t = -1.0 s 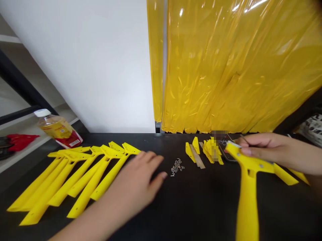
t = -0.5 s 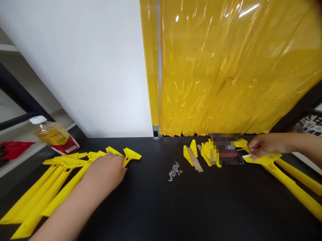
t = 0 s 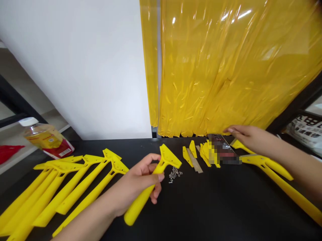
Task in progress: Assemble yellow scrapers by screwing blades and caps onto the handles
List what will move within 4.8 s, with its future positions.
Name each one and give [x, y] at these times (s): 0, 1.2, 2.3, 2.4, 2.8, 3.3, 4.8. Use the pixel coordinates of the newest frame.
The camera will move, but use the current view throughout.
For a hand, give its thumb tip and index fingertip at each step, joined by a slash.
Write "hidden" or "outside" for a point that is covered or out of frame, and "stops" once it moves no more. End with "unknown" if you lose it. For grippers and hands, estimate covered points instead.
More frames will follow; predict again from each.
yellow scraper handle: [152, 181] [160, 183] [161, 199] [161, 199] [158, 202] [163, 206] [157, 202]
metal scraper blade: [195, 161] [196, 159] [179, 177] [179, 178] [178, 183] [188, 195] [180, 192]
thin screwdriver: hidden [200, 159] [184, 174] [184, 174] [187, 183] [198, 178] [191, 182]
left hand: [165, 173]/[162, 166] [168, 170]/[171, 178] [175, 177]/[177, 189] [175, 178]/[176, 189] [175, 183]/[176, 190] [178, 190]/[178, 199] [174, 179]/[170, 191]

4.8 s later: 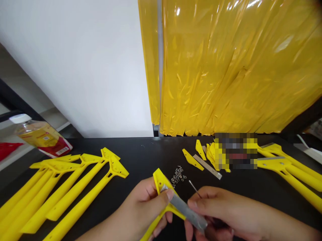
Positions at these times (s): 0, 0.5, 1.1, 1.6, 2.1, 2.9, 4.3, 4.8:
yellow scraper handle: [154, 224] [156, 222] [154, 219] [156, 213] [163, 221] [167, 226] [158, 217] [162, 225]
metal scraper blade: [185, 210] [182, 203] [187, 202] [185, 178] [180, 187] [176, 192] [173, 186] [174, 190]
yellow plastic cap plate: [192, 160] [192, 160] [192, 160] [192, 160] [192, 160] [192, 160] [200, 174] [190, 200]
thin screwdriver: [197, 192] [198, 191] [200, 189] [202, 176] [200, 193] [194, 199] [209, 173] hidden
left hand: [177, 188]/[172, 201] [175, 185]/[171, 202] [175, 187]/[173, 202] [175, 183]/[174, 196] [181, 190]/[179, 203] [182, 192]/[181, 213] [175, 180]/[174, 201] [181, 190]/[180, 218]
right hand: [187, 198]/[190, 237] [182, 202]/[189, 230] [189, 202]/[197, 221] [187, 180]/[195, 193] [183, 195]/[192, 206] [181, 205]/[193, 215] [206, 178]/[207, 176] [188, 199]/[195, 218]

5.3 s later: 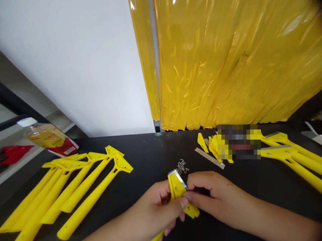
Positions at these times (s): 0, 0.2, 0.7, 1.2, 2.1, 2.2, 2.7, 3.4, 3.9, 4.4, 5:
yellow scraper handle: [164, 226] [160, 232] [158, 223] [143, 217] [173, 191] [176, 187] [167, 221] [164, 213] [164, 214] [158, 209] [159, 213]
metal scraper blade: [181, 181] [183, 183] [181, 181] [168, 164] [184, 181] [188, 173] [180, 177] [172, 173] [172, 174] [165, 167] [167, 169]
yellow plastic cap plate: [182, 193] [181, 195] [178, 189] [164, 172] [183, 190] [185, 183] [178, 189] [170, 182] [170, 182] [164, 175] [166, 177]
thin screwdriver: hidden hidden hidden hidden [199, 191] [203, 181] [206, 178] [211, 174] [211, 176] [198, 176] [197, 175]
left hand: [187, 199]/[187, 205] [187, 207]/[187, 210] [183, 197]/[181, 203] [169, 176]/[166, 186] [164, 198]/[188, 167] [172, 196]/[176, 158] [187, 188]/[189, 206] [178, 183]/[177, 201] [178, 184]/[178, 202] [173, 176]/[172, 193] [175, 177]/[174, 196]
right hand: [184, 196]/[195, 207] [182, 198]/[191, 206] [184, 193]/[196, 201] [187, 202]/[219, 208] [186, 197]/[193, 214] [189, 190]/[197, 204] [191, 192]/[198, 207] [187, 179]/[193, 191] [187, 180]/[194, 194] [195, 170]/[187, 170] [194, 174]/[193, 177]

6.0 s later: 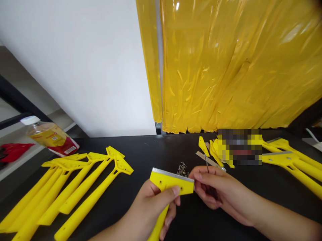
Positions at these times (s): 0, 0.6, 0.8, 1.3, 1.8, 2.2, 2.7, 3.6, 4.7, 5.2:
yellow scraper handle: [163, 216] [164, 219] [164, 219] [152, 201] [153, 204] [163, 216] [166, 223] [177, 219] [179, 226] [169, 231]
metal scraper blade: [173, 175] [174, 177] [175, 177] [159, 162] [162, 163] [172, 175] [169, 180] [181, 193] [189, 203] [181, 189]
yellow plastic cap plate: [172, 183] [172, 186] [173, 186] [159, 168] [160, 170] [170, 184] [173, 188] [187, 209] [189, 215] [182, 199]
thin screwdriver: [209, 175] [208, 182] [208, 182] [217, 159] [201, 158] [194, 175] [189, 178] [194, 186] [194, 191] [193, 184]
left hand: [179, 184]/[178, 202] [182, 189]/[176, 203] [183, 188]/[178, 200] [166, 168]/[164, 186] [167, 171]/[164, 190] [178, 185]/[170, 210] [182, 190]/[176, 195] [197, 227]/[190, 224] [198, 234]/[192, 234] [192, 205]/[184, 213]
right hand: [192, 175]/[193, 185] [194, 183]/[194, 195] [195, 182]/[198, 198] [204, 153]/[196, 160] [201, 161]/[193, 160] [190, 187]/[181, 181] [191, 192]/[178, 189] [186, 195]/[186, 202] [193, 204]/[199, 218] [190, 189]/[197, 206]

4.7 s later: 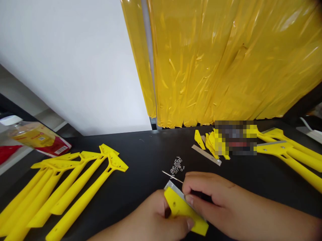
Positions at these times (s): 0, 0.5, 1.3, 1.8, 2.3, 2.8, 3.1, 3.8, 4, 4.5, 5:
yellow scraper handle: [174, 221] [163, 227] [160, 217] [165, 208] [160, 220] [172, 191] [169, 204] [158, 221] stops
metal scraper blade: [183, 197] [175, 184] [169, 176] [174, 167] [171, 171] [187, 182] [188, 184] [177, 191] [175, 185] [175, 187] [173, 187]
yellow plastic cap plate: [184, 210] [176, 194] [170, 186] [175, 176] [172, 181] [181, 184] [180, 183] [178, 177] [180, 172] stops
thin screwdriver: [188, 185] [188, 179] [185, 178] [192, 169] [189, 168] [198, 192] [202, 189] [198, 191] [199, 186] [198, 188] [194, 184]
left hand: [192, 227]/[187, 228] [187, 200]/[179, 208] [179, 185]/[178, 205] [169, 172]/[175, 196] [175, 184]/[180, 199] [164, 202]/[179, 173] [176, 187]/[168, 158] [172, 175]/[176, 195] [168, 172]/[175, 198] [176, 181]/[177, 191] [174, 182]/[175, 193]
right hand: [187, 198]/[193, 212] [184, 184]/[192, 200] [181, 187]/[189, 201] [186, 174]/[197, 188] [187, 177]/[191, 187] [179, 203]/[183, 206] [184, 202]/[189, 208] [178, 199]/[180, 214] [179, 193]/[179, 206] [179, 191]/[185, 204] [181, 188]/[186, 202]

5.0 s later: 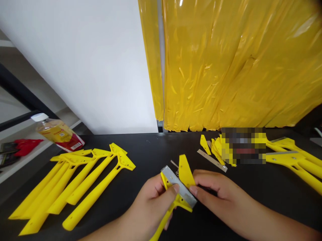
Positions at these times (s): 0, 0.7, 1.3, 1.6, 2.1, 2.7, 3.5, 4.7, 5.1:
yellow scraper handle: [165, 220] [161, 218] [168, 220] [165, 220] [163, 219] [147, 204] [165, 228] [158, 214] [155, 209]
metal scraper blade: [180, 187] [176, 186] [166, 170] [167, 172] [170, 171] [167, 168] [185, 193] [178, 180] [173, 173]
yellow plastic cap plate: [186, 173] [179, 181] [179, 186] [181, 187] [182, 189] [224, 210] hidden [218, 216] [215, 213]
thin screwdriver: [200, 186] [200, 188] [198, 189] [200, 187] [200, 188] [232, 195] [198, 188] [217, 170] [211, 186]
left hand: [181, 182]/[180, 194] [175, 179]/[178, 190] [180, 181]/[180, 195] [179, 179]/[179, 195] [172, 173]/[175, 194] [154, 155]/[160, 178] [176, 177]/[181, 201] [177, 174]/[177, 187] [172, 168]/[172, 179]
right hand: [187, 188]/[192, 202] [188, 188]/[202, 205] [185, 197]/[203, 204] [187, 198]/[205, 206] [189, 199]/[203, 209] [239, 210]/[243, 218] [189, 208]/[200, 219] [220, 204]/[211, 189] [226, 217]/[212, 206]

